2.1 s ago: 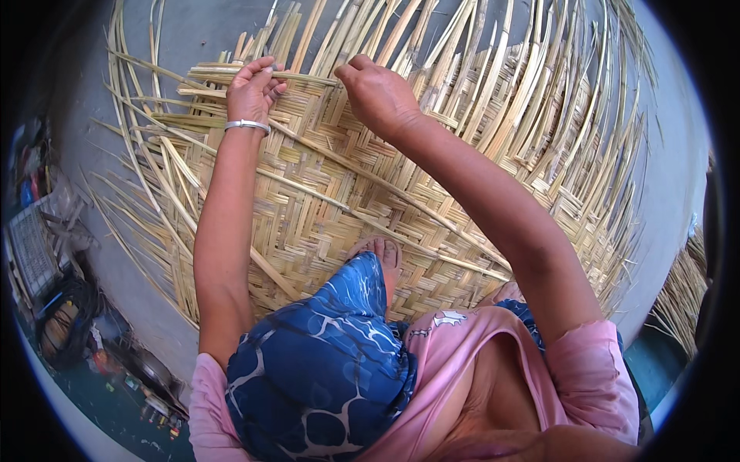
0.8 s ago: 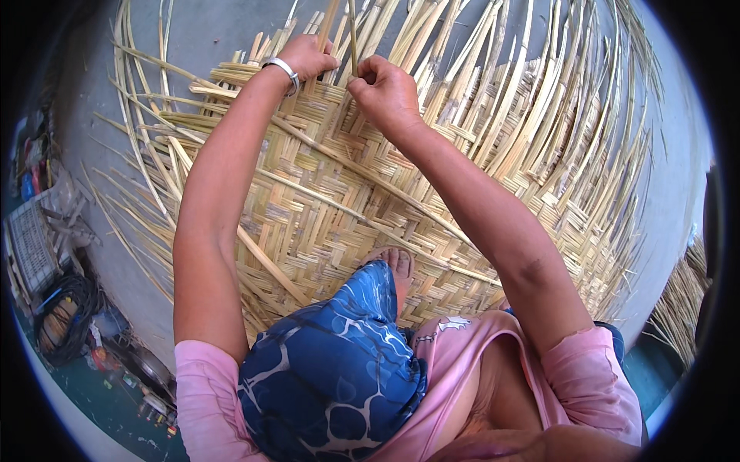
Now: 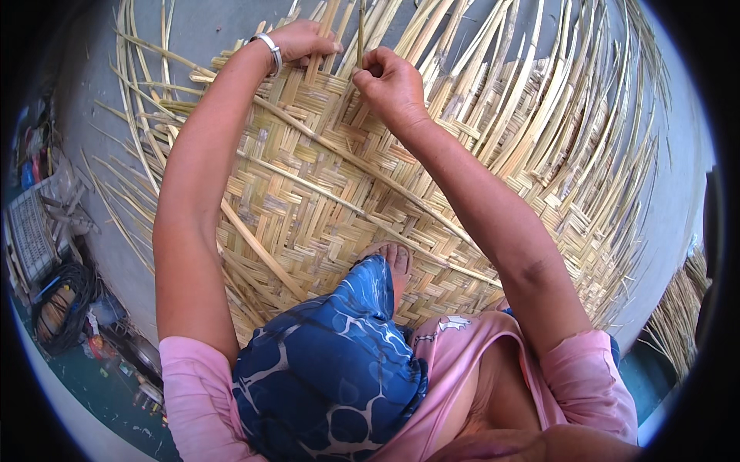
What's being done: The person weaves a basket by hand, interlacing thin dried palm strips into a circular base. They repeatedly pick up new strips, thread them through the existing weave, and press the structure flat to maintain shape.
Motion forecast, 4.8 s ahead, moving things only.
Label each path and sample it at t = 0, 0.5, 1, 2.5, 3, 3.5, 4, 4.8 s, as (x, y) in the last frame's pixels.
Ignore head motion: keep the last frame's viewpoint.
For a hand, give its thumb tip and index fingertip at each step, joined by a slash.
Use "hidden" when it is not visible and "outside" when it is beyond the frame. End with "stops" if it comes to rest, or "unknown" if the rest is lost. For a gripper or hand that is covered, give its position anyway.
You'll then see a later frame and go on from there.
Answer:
thin dried palm strip: (360, 52) (358, 51) (359, 50) (363, 49) (364, 51) (363, 52) (338, 63) (328, 77)
left hand: (340, 51)/(329, 55) (339, 35)/(333, 50) (341, 23)/(337, 49) (335, 41)/(326, 35) (352, 53)/(343, 49) (348, 56)/(343, 49) (323, 43)/(327, 37) (301, 77)/(282, 51)
right hand: (360, 74)/(365, 70) (361, 75)/(364, 72) (360, 75)/(365, 72) (362, 73)/(367, 70) (362, 72)/(368, 70) (361, 72)/(365, 72) (354, 76)/(351, 71) (357, 107)/(350, 88)

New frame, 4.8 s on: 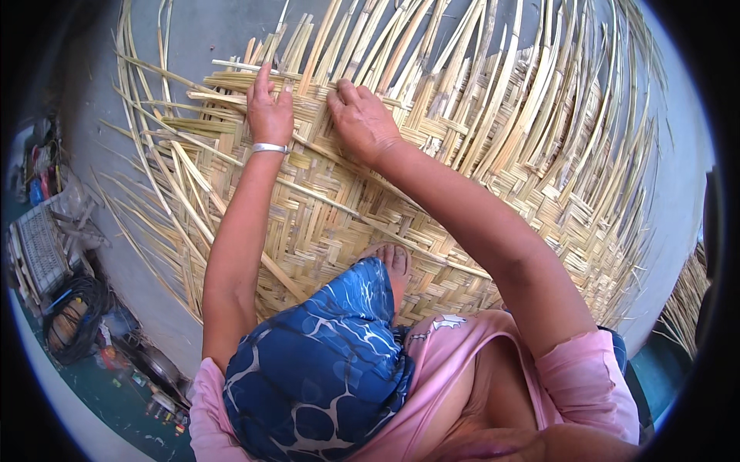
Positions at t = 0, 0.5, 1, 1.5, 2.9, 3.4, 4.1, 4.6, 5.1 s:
long dried palm strip: (377, 179) (377, 179) (377, 179) (511, 223) (566, 248) (563, 258) (691, 275) (661, 255) (574, 189)
left hand: (290, 89)/(271, 66) (311, 104)/(297, 86) (402, 194)/(406, 174) (426, 198)/(426, 191) (446, 249)/(436, 241) (644, 229)/(628, 223) unknown
right hand: (344, 114)/(337, 96) (555, 210)/(544, 192) (529, 286)/(533, 272) (531, 289)/(533, 282) (603, 246)/(597, 243) (570, 279)/(552, 271) (681, 226)/(681, 222) (659, 263)/(663, 264) (579, 218)/(575, 221)

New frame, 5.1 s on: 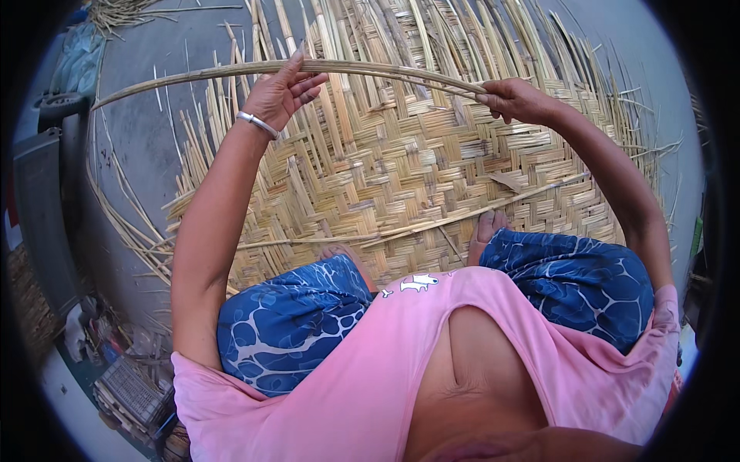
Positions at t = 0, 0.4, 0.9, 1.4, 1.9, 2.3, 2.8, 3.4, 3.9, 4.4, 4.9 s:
long dried palm strip: (445, 81) (485, 44) (437, 36) (425, 31) (425, 26) (424, 30) (427, 30) (429, 25) (431, 30) (422, 25) (424, 78)
left hand: (297, 56)/(310, 62) (311, 87)/(301, 92) (328, 63)/(322, 80) (346, 63)/(343, 69) (359, 58)/(361, 59) outside/(355, 3) (372, 32)/(392, 45) (371, 8)/(369, 12) (401, 10)/outside outside (270, 106)/(272, 109)
right hand: (480, 98)/(486, 105) (482, 51)/(478, 62) (425, 40)/(427, 47) (413, 37)/(416, 47) (417, 26)/(414, 32) (411, 35)/(404, 45) (415, 30)/(409, 40) (421, 29)/(411, 37) (423, 31)/(413, 34) (423, 37)/(420, 46) (451, 75)/(462, 79)

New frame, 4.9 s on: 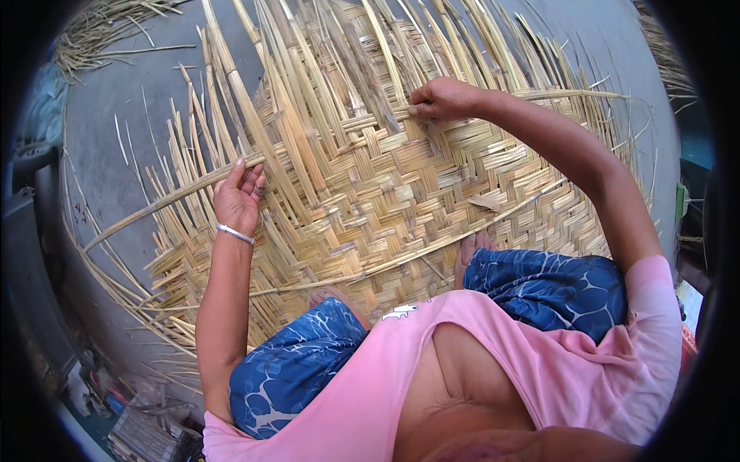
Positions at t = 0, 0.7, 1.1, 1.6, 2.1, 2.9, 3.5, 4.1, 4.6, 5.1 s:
long dried palm strip: (387, 117) (354, 131) (364, 121) (393, 109) (384, 122) (384, 118) (382, 120) (379, 124) (375, 130) (384, 124)
left hand: (241, 161)/(243, 163) (266, 162)/(256, 170) (269, 165)/(256, 179) (266, 163)/(247, 176) (272, 176)/(252, 189) (368, 140)/(342, 143) (366, 140)/(343, 143) (374, 185)/(389, 164) (377, 183)/(395, 168) (370, 145)/(352, 147)
right hand: (413, 110)/(423, 111) (415, 105)/(434, 103) (433, 87)/(450, 88) (425, 98)/(440, 95) (412, 113)/(425, 107) (370, 101)/(372, 83) (378, 101)/(386, 91) (377, 107)/(373, 96) (379, 118)/(370, 87) (393, 115)/(384, 103)

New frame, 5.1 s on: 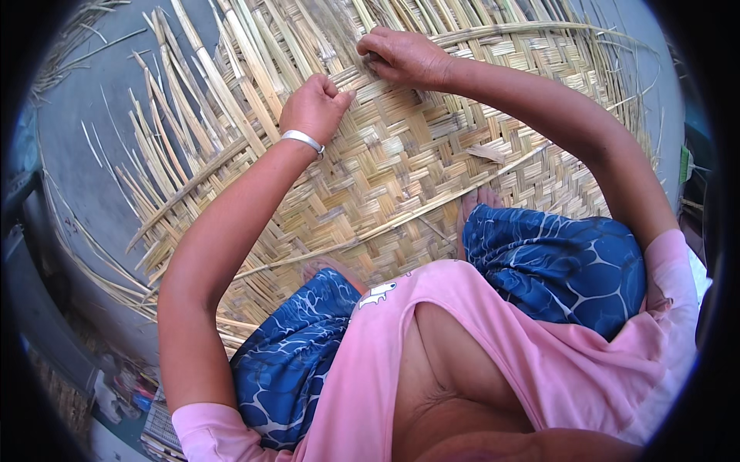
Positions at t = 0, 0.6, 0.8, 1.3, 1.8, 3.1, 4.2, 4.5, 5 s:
long dried palm strip: (364, 72) (364, 68) (350, 75) (338, 82) (303, 107) (268, 131) (268, 127) (277, 132) (239, 153)
left hand: (351, 97)/(330, 101) (340, 93)/(325, 98) (296, 108)/(289, 120) (165, 189)/(176, 180) (186, 183)/(191, 182) (228, 126)/(222, 131) (200, 168)/(195, 161) (207, 177)/(203, 170) (170, 217)/(169, 210)
right hand: (374, 61)/(362, 48) (403, 75)/(376, 62) (389, 72)/(358, 63) (379, 64)/(349, 63) (310, 90)/(304, 87) (238, 134)/(243, 120) (251, 137)/(245, 130) (260, 146)/(255, 143) (217, 182)/(215, 173)

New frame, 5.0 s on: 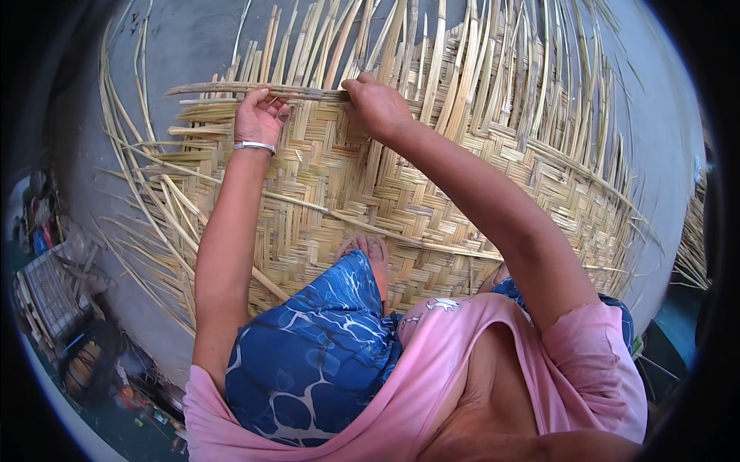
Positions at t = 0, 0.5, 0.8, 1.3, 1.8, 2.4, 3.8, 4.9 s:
long dried palm strip: (387, 104) (376, 103) (378, 104) (381, 105) (382, 106) (383, 106) (377, 101) (326, 96)
left hand: (264, 91)/(267, 85) (316, 67)/(319, 64) (333, 67)/(328, 60) (335, 56)/(330, 52) (313, 69)/(311, 57) (348, 69)/(344, 62) (302, 28)/(306, 22) (249, 81)/(247, 74)
right hand: (349, 106)/(351, 98) (347, 92)/(354, 88) (353, 89)/(359, 86) (354, 91)/(363, 85) (354, 91)/(360, 88) (356, 92)/(362, 83) (347, 95)/(351, 84) (292, 92)/(302, 90)

